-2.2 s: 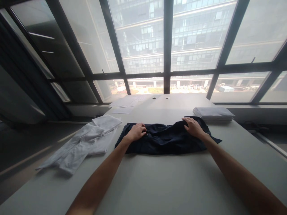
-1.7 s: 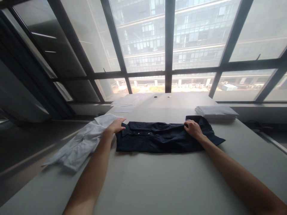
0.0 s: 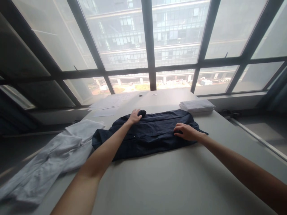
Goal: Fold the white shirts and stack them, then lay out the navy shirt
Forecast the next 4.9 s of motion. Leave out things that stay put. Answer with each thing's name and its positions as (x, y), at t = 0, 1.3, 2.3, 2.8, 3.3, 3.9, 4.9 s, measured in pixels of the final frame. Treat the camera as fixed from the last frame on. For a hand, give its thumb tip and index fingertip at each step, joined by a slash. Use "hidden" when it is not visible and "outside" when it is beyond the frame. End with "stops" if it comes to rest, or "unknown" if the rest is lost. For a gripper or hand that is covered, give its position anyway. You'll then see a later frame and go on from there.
navy button-up shirt: (150, 134) (155, 146) (156, 148) (154, 158) (155, 154) (155, 153) (153, 156)
left hand: (142, 115)/(141, 110) (129, 170)/(132, 156) (138, 161)/(141, 148) (135, 148)/(138, 141) unknown
right hand: (176, 134)/(174, 133) (185, 155)/(183, 156) (182, 160)/(178, 145) (170, 134)/(169, 128) (168, 134)/(166, 128) (170, 127)/(172, 121) (159, 150)/(159, 138)

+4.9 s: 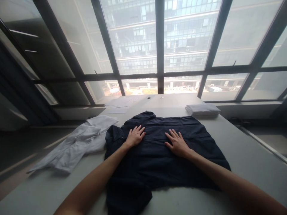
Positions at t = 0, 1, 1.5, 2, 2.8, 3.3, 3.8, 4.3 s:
navy button-up shirt: (159, 149) (159, 151) (158, 146) (157, 147) (154, 147) (158, 147) (158, 140) (160, 136)
left hand: (145, 133)/(145, 128) (133, 138)/(135, 132) (137, 144)/(141, 137) (141, 154)/(142, 143) (142, 153)/(146, 142) (151, 155)/(151, 142) (160, 132)/(160, 124) (157, 134)/(158, 127)
right hand: (165, 143)/(165, 134) (175, 152)/(175, 141) (180, 146)/(177, 135) (179, 135)/(174, 130) (163, 145)/(161, 133) (168, 144)/(165, 133) (169, 131)/(167, 124) (158, 140)/(158, 131)

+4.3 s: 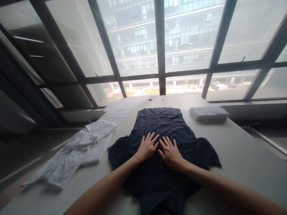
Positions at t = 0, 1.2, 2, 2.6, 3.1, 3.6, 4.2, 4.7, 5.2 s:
left hand: (158, 143)/(159, 134) (162, 164)/(162, 149) (139, 143)/(139, 135) (155, 156)/(156, 146) (157, 154)/(158, 144) (159, 159)/(164, 150) (159, 159)/(164, 148) (159, 160)/(163, 149) (160, 163)/(164, 150)
right hand: (158, 150)/(159, 139) (168, 156)/(167, 144) (183, 145)/(187, 136) (174, 155)/(172, 144) (168, 144)/(171, 135) (160, 152)/(161, 142) (160, 153)/(162, 141) (162, 151)/(163, 141) (186, 146)/(186, 137)

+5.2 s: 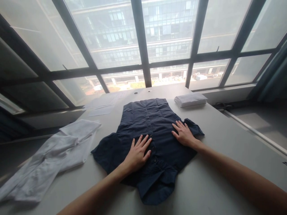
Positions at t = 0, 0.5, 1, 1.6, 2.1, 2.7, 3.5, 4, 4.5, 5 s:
navy button-up shirt: (150, 139) (153, 138) (153, 138) (154, 137) (153, 143) (156, 141) stops
left hand: (150, 151)/(152, 139) (139, 142)/(141, 134) (151, 151)/(155, 139) (157, 158)/(156, 141) (154, 138)/(155, 132) (123, 119)/(125, 116) (126, 108)/(130, 105) (125, 108)/(132, 106) (131, 108)/(136, 105) (136, 124)/(138, 122)
right hand: (172, 131)/(172, 124) (176, 131)/(175, 124) (164, 145)/(159, 135) (165, 147)/(161, 136) (161, 142)/(156, 135) (176, 107)/(174, 106) (168, 100)/(163, 100) (171, 100)/(165, 99) (157, 103)/(151, 103) (166, 113)/(163, 115)

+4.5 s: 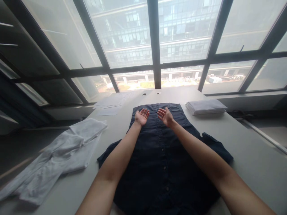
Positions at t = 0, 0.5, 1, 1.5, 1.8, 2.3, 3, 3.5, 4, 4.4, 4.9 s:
left hand: (139, 111)/(144, 108) (143, 131)/(145, 128) (176, 177)/(184, 161) (188, 178)/(194, 165) stops
right hand: (167, 108)/(160, 108) (177, 122)/(174, 124) (220, 134)/(217, 134) (221, 142)/(218, 143) (218, 142)/(219, 144) (227, 138)/(214, 139) (241, 139)/(212, 140) (213, 143)/(207, 143) (213, 147)/(205, 151) (202, 156)/(196, 144) (195, 147)/(192, 135)

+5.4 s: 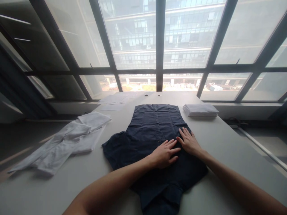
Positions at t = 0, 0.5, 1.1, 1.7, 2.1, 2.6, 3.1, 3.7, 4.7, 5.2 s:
right hand: (177, 137)/(179, 129) (179, 137)/(181, 128) (179, 137)/(180, 130) (179, 137)/(180, 130) (179, 137)/(180, 130) (194, 127)/(193, 122) (182, 138)/(180, 130) (179, 139)/(176, 132) unknown

